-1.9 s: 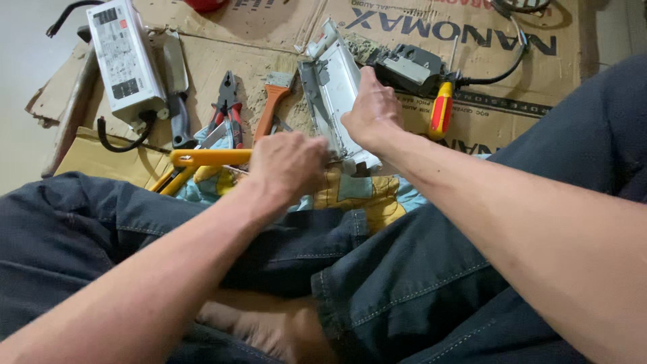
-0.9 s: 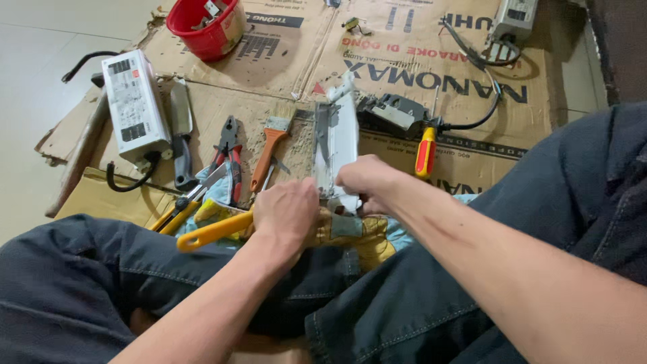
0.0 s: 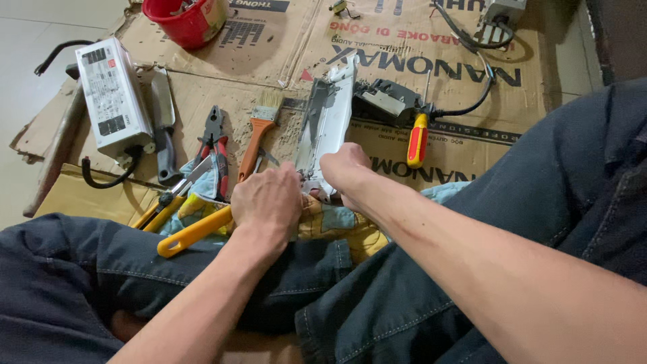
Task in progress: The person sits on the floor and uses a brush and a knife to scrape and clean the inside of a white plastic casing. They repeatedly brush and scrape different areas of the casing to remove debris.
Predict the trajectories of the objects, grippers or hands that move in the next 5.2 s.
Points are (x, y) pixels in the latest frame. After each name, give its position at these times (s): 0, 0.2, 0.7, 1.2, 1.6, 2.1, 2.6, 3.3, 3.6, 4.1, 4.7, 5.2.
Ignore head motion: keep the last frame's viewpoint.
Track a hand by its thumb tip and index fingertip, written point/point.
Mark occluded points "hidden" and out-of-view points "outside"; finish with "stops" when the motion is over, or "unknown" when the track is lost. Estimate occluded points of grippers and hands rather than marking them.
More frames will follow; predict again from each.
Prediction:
knife with yellow handle: (227, 215) (225, 214) (223, 218) (223, 215) (226, 215) (227, 218) (231, 206) (226, 176) (221, 195) (226, 218) (227, 226) (230, 220)
left hand: (295, 180)/(285, 186) (291, 177)/(283, 185) (289, 193)/(287, 202) (288, 192)/(285, 199) (287, 189)/(285, 191) (283, 186)/(285, 195) (287, 182)/(286, 186) (284, 186)/(281, 194) (282, 196)/(281, 203) (285, 190)/(284, 196) (285, 196)/(286, 202) (288, 187)/(287, 186)

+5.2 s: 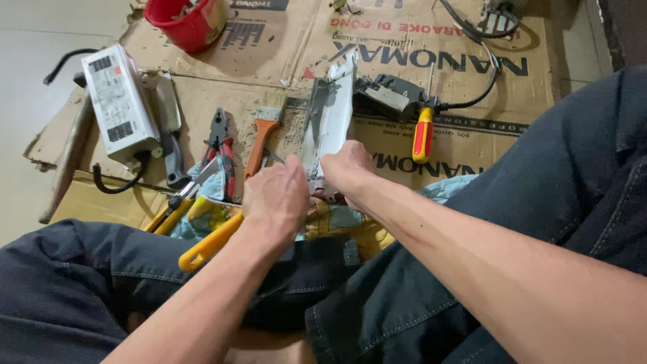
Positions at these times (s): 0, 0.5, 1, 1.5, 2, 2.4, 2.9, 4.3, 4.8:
left hand: (293, 185)/(293, 185) (302, 191)/(301, 192) (296, 185)/(292, 180) (297, 184)/(295, 181) (286, 186)/(284, 188) (300, 194)/(301, 192) (302, 185)/(305, 192) (298, 195)/(296, 186) (290, 189)/(292, 184)

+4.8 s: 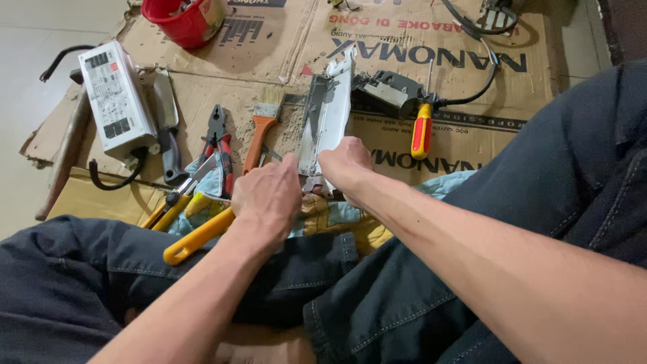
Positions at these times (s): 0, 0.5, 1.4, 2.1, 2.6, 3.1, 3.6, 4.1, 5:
knife with yellow handle: (228, 215) (231, 221) (220, 209) (180, 180) stops
small screwdriver with amber handle: (252, 178) (252, 178) (252, 178) (252, 178) (281, 201) (297, 194) (300, 191) (302, 188) (298, 197)
left hand: (287, 186)/(289, 181) (293, 192)/(292, 196) (285, 190)/(287, 193) (258, 177)/(251, 185) (292, 204)/(291, 203) (304, 198)/(303, 200) (304, 192)/(303, 188) (304, 196)/(303, 198) (309, 204)/(301, 188)

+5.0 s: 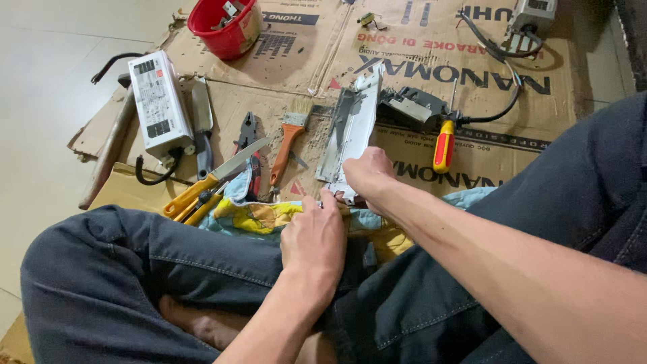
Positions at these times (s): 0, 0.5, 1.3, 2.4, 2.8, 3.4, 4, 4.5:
left hand: (330, 210)/(323, 194) (315, 214)/(323, 192) (322, 203)/(327, 189) (319, 209)/(327, 195) (319, 217)/(328, 200) (312, 209)/(322, 200) (321, 201)/(329, 203) (328, 186)/(333, 179)
right hand: (353, 170)/(356, 167) (352, 170)/(356, 168) (352, 170)/(356, 166) (351, 170)/(355, 166) (352, 170)/(356, 165) (354, 169)/(358, 164) (344, 174)/(354, 167) (338, 181)/(353, 173)

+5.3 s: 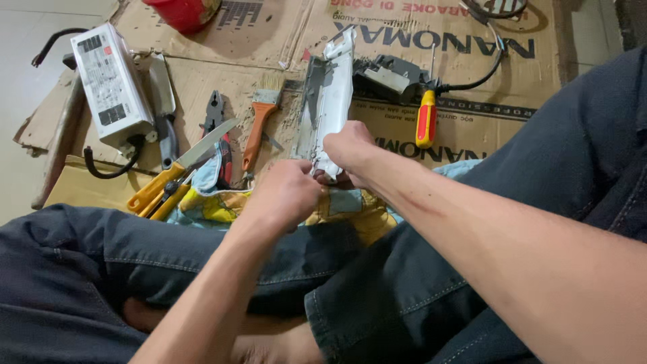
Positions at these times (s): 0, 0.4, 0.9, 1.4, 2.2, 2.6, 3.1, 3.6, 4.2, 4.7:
left hand: (317, 177)/(318, 180) (310, 182)/(314, 187) (321, 158)/(316, 164) (317, 170)/(317, 161) (313, 137)/(324, 134) (317, 132)/(327, 130) (312, 126)/(323, 130) (317, 142)/(315, 146) (322, 138)/(331, 140) (317, 154)/(329, 151)
right hand: (321, 150)/(331, 144) (326, 152)/(329, 139) (326, 149)/(336, 142) (329, 151)/(335, 145) (322, 152)/(332, 144) (317, 157)/(326, 149) (326, 158)/(332, 149) (320, 159)/(325, 149) (330, 162)/(339, 149) (334, 158)/(341, 149)

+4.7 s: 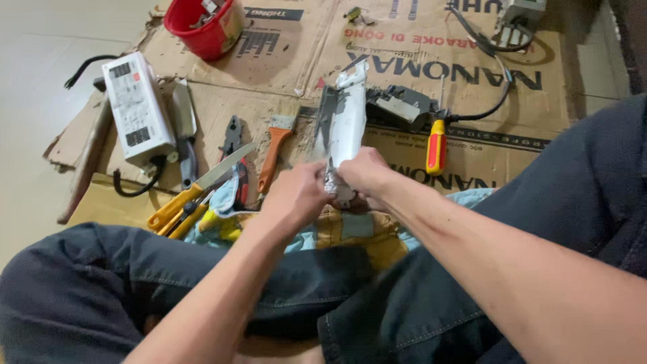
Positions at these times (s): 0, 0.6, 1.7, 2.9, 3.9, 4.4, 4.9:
white plastic casing: (343, 127) (341, 135) (336, 134) (332, 134) (329, 134) (338, 123) (334, 127)
knife with yellow handle: (200, 187) (177, 206) (239, 243) (224, 217) (218, 224) (199, 183) (192, 217)
paintbrush with orange handle: (277, 142) (277, 142) (277, 142) (277, 142) (277, 142) (277, 142) (268, 129)
left hand: (329, 178)/(339, 175) (241, 171)/(232, 158) (293, 213)/(292, 213) (276, 192)/(278, 196) (275, 197)/(276, 198) (221, 168)/(220, 162) (263, 150)/(257, 159)
right hand: (344, 180)/(351, 171) (352, 165)/(355, 174) (342, 174)/(351, 164) (341, 174)/(348, 161) (342, 173)/(347, 158) (349, 164)/(359, 140) (355, 170)/(359, 142)

